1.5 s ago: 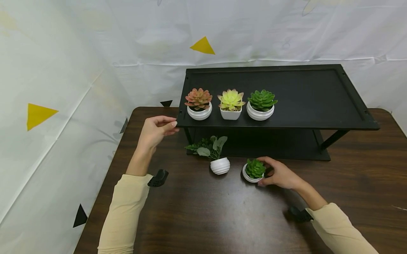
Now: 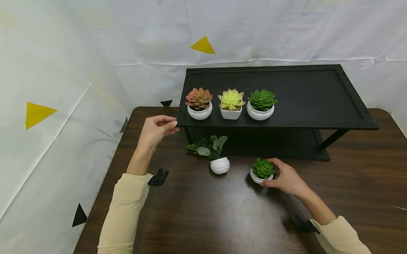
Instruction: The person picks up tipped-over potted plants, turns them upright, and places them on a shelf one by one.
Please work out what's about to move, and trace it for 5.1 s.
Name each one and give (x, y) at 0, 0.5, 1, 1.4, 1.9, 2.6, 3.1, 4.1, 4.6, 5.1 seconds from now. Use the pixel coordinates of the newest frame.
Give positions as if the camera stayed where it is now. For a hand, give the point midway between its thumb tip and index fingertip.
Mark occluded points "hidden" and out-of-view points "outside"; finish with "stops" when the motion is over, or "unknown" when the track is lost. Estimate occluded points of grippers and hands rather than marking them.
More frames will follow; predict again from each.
green succulent in round white pot: (262, 171) (269, 171) (275, 167) (279, 160) (284, 149) (290, 133) (292, 122) (295, 108) (294, 105) (293, 104)
right hand: (261, 170) (268, 170) (274, 167) (279, 159) (284, 149) (288, 136) (290, 126) (291, 113) (290, 110) (290, 109)

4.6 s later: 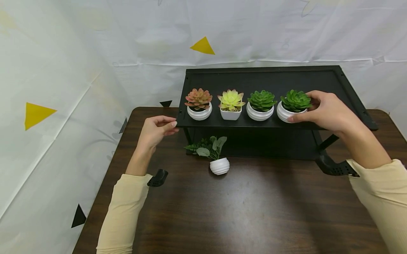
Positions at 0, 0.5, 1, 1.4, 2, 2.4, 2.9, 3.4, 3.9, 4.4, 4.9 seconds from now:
right hand: (289, 111) (289, 110) (291, 109) (297, 110) (299, 119) (299, 124) (294, 132) (283, 141) (269, 151) (254, 160) (241, 167)

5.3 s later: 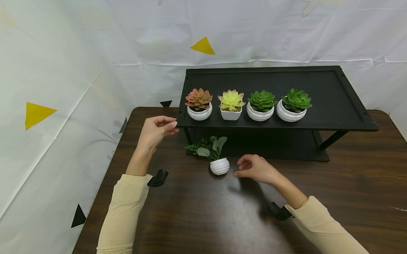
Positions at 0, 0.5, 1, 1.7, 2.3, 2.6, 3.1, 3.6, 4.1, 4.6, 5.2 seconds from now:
leafy fern arrangement in ribbed white pot: (217, 159) (217, 159) (217, 159) (216, 160) (216, 161) (216, 164) (217, 168) (218, 170) (224, 174) (225, 174) (221, 173)
right hand: (237, 168) (232, 167) (226, 165) (223, 163) (222, 164) (223, 166) (224, 171) (227, 172) (230, 174) stops

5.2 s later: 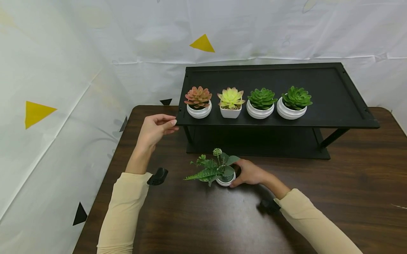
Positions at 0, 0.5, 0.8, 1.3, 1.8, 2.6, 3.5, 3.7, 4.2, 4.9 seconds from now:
leafy fern arrangement in ribbed white pot: (221, 171) (222, 170) (225, 171) (232, 173) (243, 170) (267, 158) (301, 138) (309, 133) (334, 116) (345, 103)
right hand: (228, 174) (228, 174) (231, 173) (237, 177) (247, 175) (271, 165) (301, 147) (308, 143) (331, 127) (342, 113)

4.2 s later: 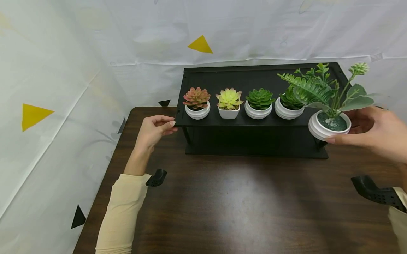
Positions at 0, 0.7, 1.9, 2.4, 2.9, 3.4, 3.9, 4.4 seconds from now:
leafy fern arrangement in ribbed white pot: (331, 116) (341, 103) (329, 98) stops
right hand: (328, 127) (339, 113) (325, 106) (324, 106) (328, 107) (333, 112) (334, 118) (334, 122)

